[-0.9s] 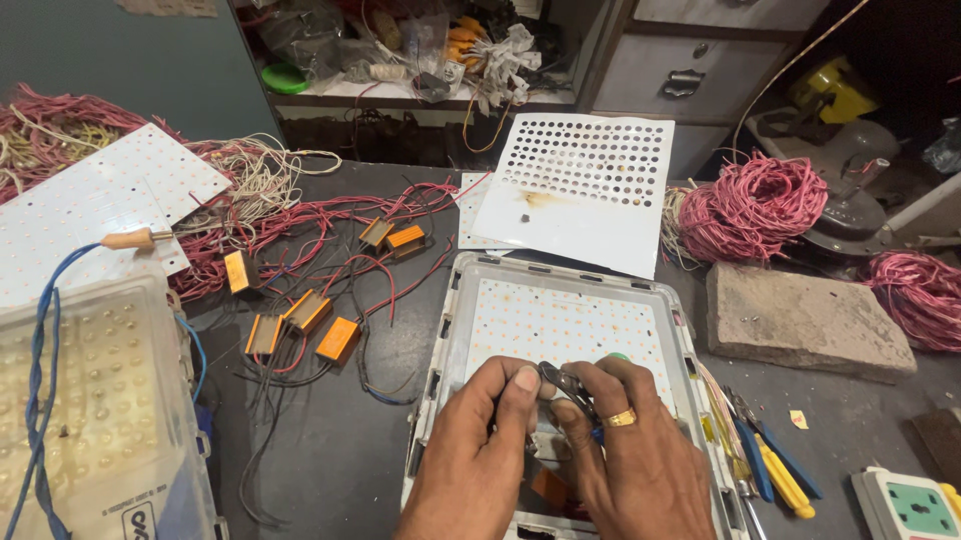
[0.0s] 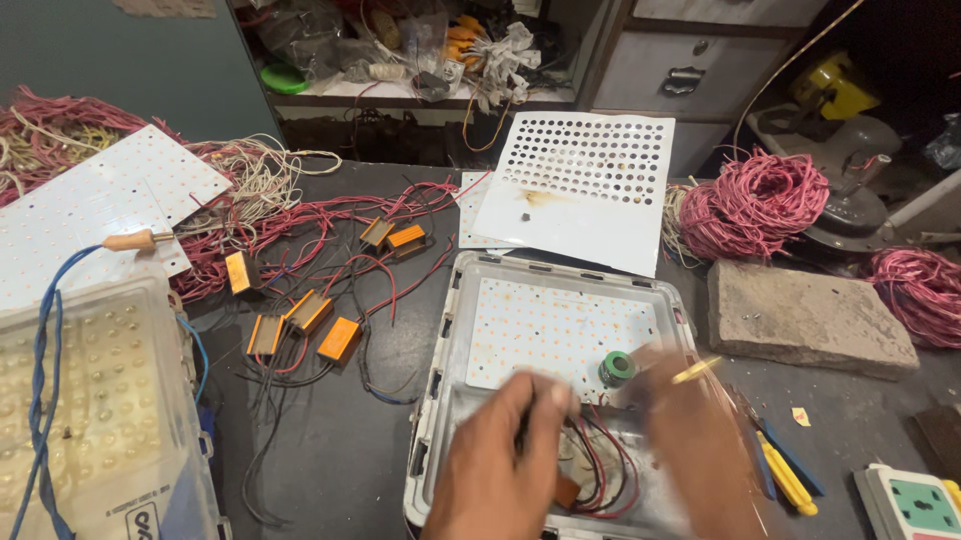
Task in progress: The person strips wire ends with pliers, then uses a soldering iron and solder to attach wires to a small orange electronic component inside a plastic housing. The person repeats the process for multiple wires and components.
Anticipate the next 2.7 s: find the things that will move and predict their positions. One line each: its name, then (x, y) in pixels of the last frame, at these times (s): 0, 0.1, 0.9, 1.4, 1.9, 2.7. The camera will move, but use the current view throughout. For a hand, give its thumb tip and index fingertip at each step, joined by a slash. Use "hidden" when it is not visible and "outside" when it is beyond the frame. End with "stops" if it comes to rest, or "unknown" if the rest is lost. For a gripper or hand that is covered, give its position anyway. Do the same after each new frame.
blue-handled wire stripper pliers: (649, 396) (807, 338) (620, 436) (657, 391) (627, 393) (594, 402)
black wire leads: (529, 420) (521, 464) (531, 421) (566, 399) (535, 394) (530, 396)
left hand: (551, 396)/(554, 398) (545, 410)/(550, 416) (550, 426)/(566, 379) (575, 404)/(545, 372) (552, 387)/(554, 395) (557, 390)/(561, 398)
right hand: (638, 348)/(636, 321) (825, 257)/(777, 295) (564, 455)/(552, 428) (604, 397)/(600, 401) (614, 387)/(616, 374) (583, 407)/(599, 375)

